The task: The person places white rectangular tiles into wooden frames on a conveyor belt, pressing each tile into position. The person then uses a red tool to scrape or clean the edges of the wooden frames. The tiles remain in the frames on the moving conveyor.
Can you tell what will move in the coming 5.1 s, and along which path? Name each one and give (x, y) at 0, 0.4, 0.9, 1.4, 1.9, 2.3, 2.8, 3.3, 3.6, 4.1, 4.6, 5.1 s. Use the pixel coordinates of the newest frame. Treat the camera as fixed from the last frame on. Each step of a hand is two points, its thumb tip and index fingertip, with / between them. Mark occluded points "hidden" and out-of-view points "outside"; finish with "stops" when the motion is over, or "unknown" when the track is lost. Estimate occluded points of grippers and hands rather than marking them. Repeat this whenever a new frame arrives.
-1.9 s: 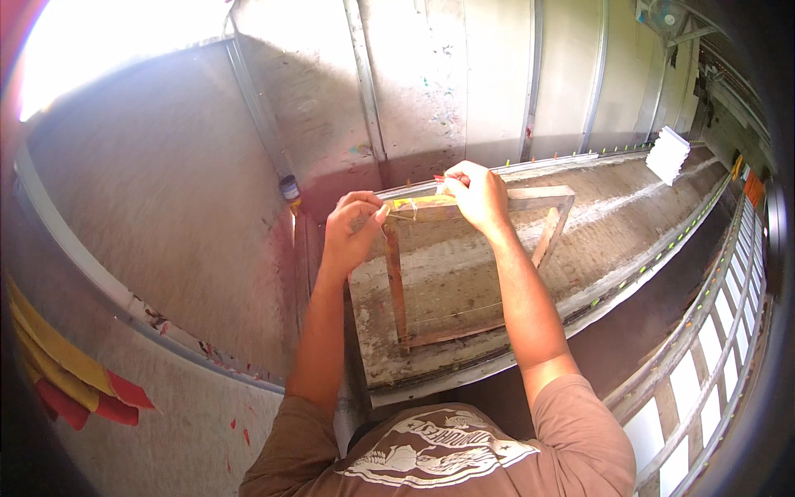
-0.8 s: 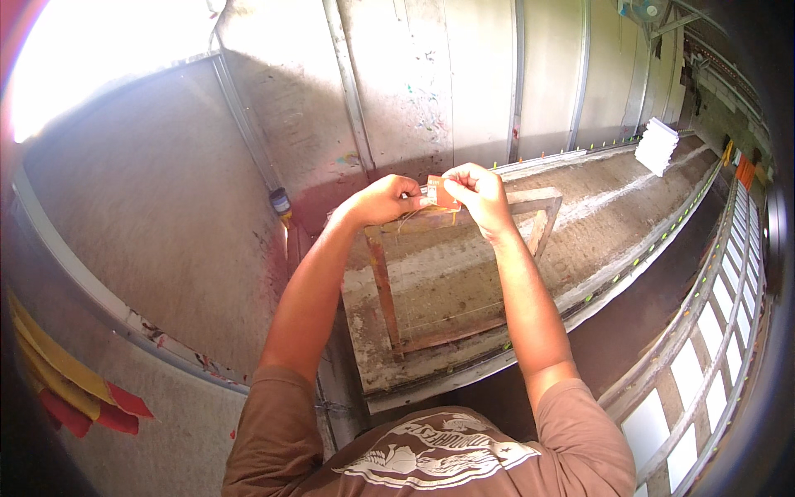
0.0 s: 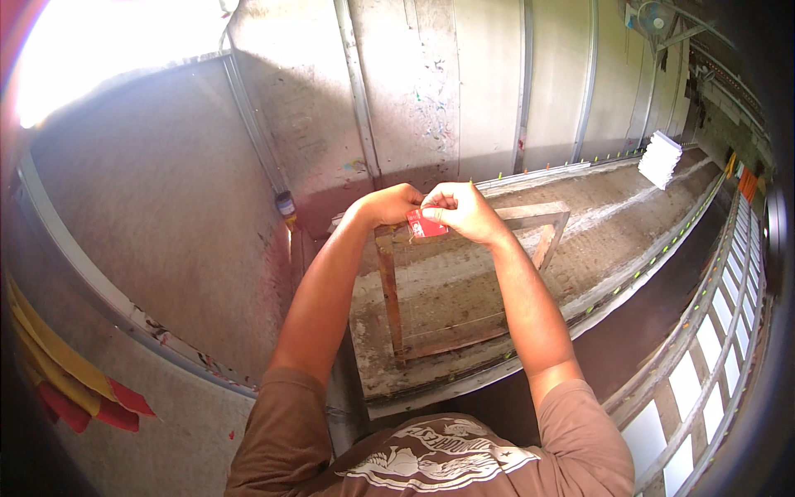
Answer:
small red card wound with thread: (426, 224) (427, 226) (422, 226) (424, 226) (427, 231) (434, 230) (434, 230) (438, 224) (504, 149) (538, 138) (546, 135) (454, 173)
left hand: (430, 218)/(424, 215) (430, 220)/(428, 222) (428, 219)/(427, 220) (425, 201)/(414, 199) (429, 252)/(417, 231) (429, 251)/(424, 236) (427, 250)/(424, 236) (428, 247)/(426, 231) stops
right hand: (426, 212)/(426, 208) (426, 212)/(427, 211) (422, 221)/(431, 213) (422, 223)/(436, 207) (423, 224)/(438, 207) (423, 221)/(437, 216) (430, 222)/(438, 213) (443, 216)/(447, 211) (515, 153)/(511, 155) (541, 151)/(542, 149) (545, 158)/(551, 151) (472, 176)/(473, 173)

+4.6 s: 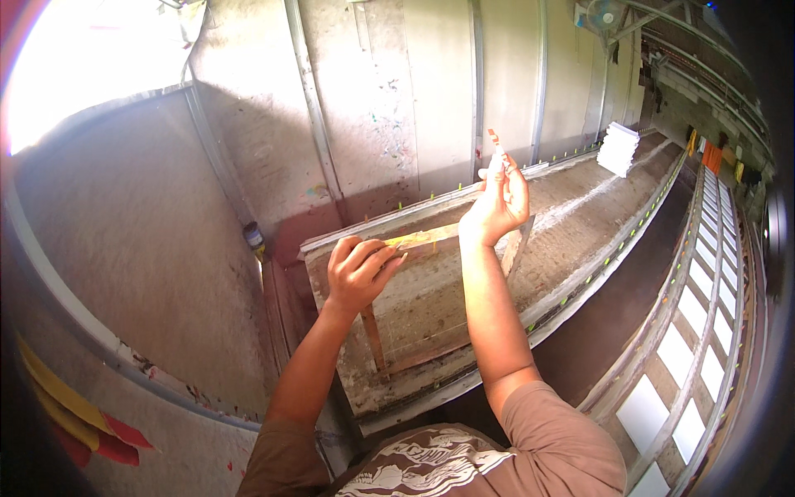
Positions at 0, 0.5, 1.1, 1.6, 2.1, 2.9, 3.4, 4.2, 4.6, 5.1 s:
small red card wound with thread: (496, 142) (411, 188) (404, 238) (416, 246) (394, 292) (370, 238) (397, 222) (401, 273) (388, 286) (390, 268)
left hand: (398, 258)/(391, 251) (399, 258)/(392, 251) (398, 257)/(392, 248) (396, 261)/(387, 245) (385, 287)/(389, 273) (370, 256)/(363, 253) (384, 255)/(378, 244) (382, 280)/(388, 266) (378, 273)/(383, 269) (380, 266)/(375, 261)
right hand: (496, 163)/(502, 156) (429, 189)/(430, 185) (411, 225)/(410, 221) (436, 250)/(432, 248) (406, 296)/(402, 295) (395, 245)/(388, 238) (416, 225)/(416, 220) (413, 279)/(411, 281) (403, 290)/(399, 292) (407, 268)/(408, 268)

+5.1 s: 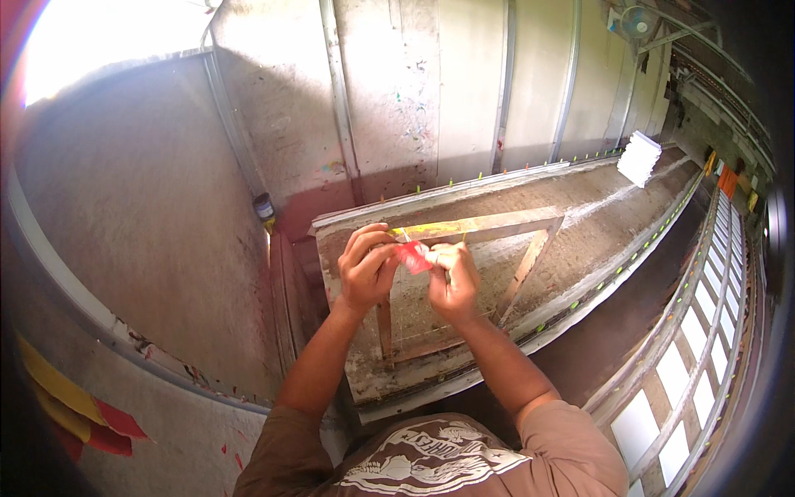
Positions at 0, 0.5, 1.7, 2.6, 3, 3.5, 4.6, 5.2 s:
small red card wound with thread: (414, 256) (422, 206) (409, 268) (413, 255) (412, 258) (415, 283) (406, 279) (412, 272)
left hand: (402, 253)/(397, 246) (412, 245)/(405, 232) (408, 257)/(400, 257) (396, 262)/(390, 257) (399, 253)/(391, 246) (415, 238)/(401, 232) (405, 233)/(390, 230) (426, 233)/(423, 227)
right hand: (430, 257)/(433, 258) (444, 212)/(442, 205) (414, 276)/(418, 275) (432, 253)/(438, 248) (429, 258)/(435, 254) (435, 277)/(434, 274) (425, 277)/(427, 274) (431, 274)/(433, 270)

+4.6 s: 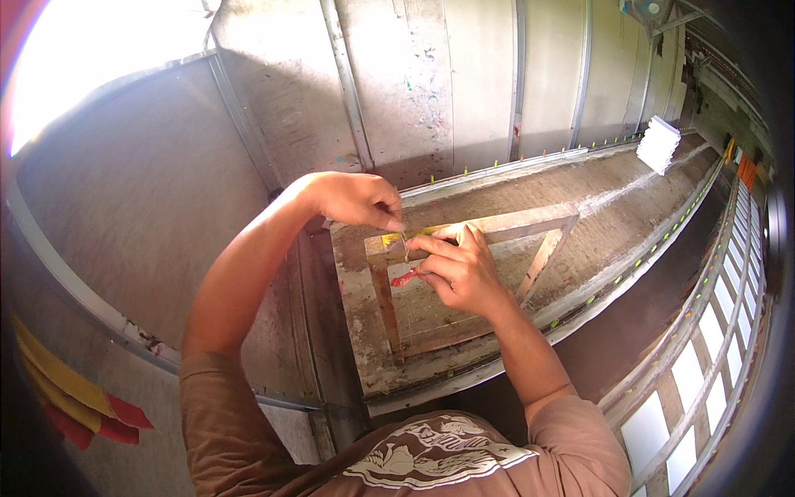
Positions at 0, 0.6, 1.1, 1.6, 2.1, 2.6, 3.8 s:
small red card wound with thread: (406, 277) (412, 270) (419, 265) (440, 224) (420, 238) (424, 239) (429, 245)
left hand: (404, 230)/(391, 227) (428, 229)/(426, 222) (407, 278)/(413, 243) (415, 287)/(415, 247) (418, 287)/(415, 248) (416, 285)/(416, 248) (428, 282)/(419, 244)
right hand: (426, 275)/(427, 272) (432, 272)/(433, 268) (432, 267)/(438, 263) (455, 230)/(455, 222) (440, 244)/(437, 235) (431, 258)/(433, 235) (434, 256)/(438, 235)

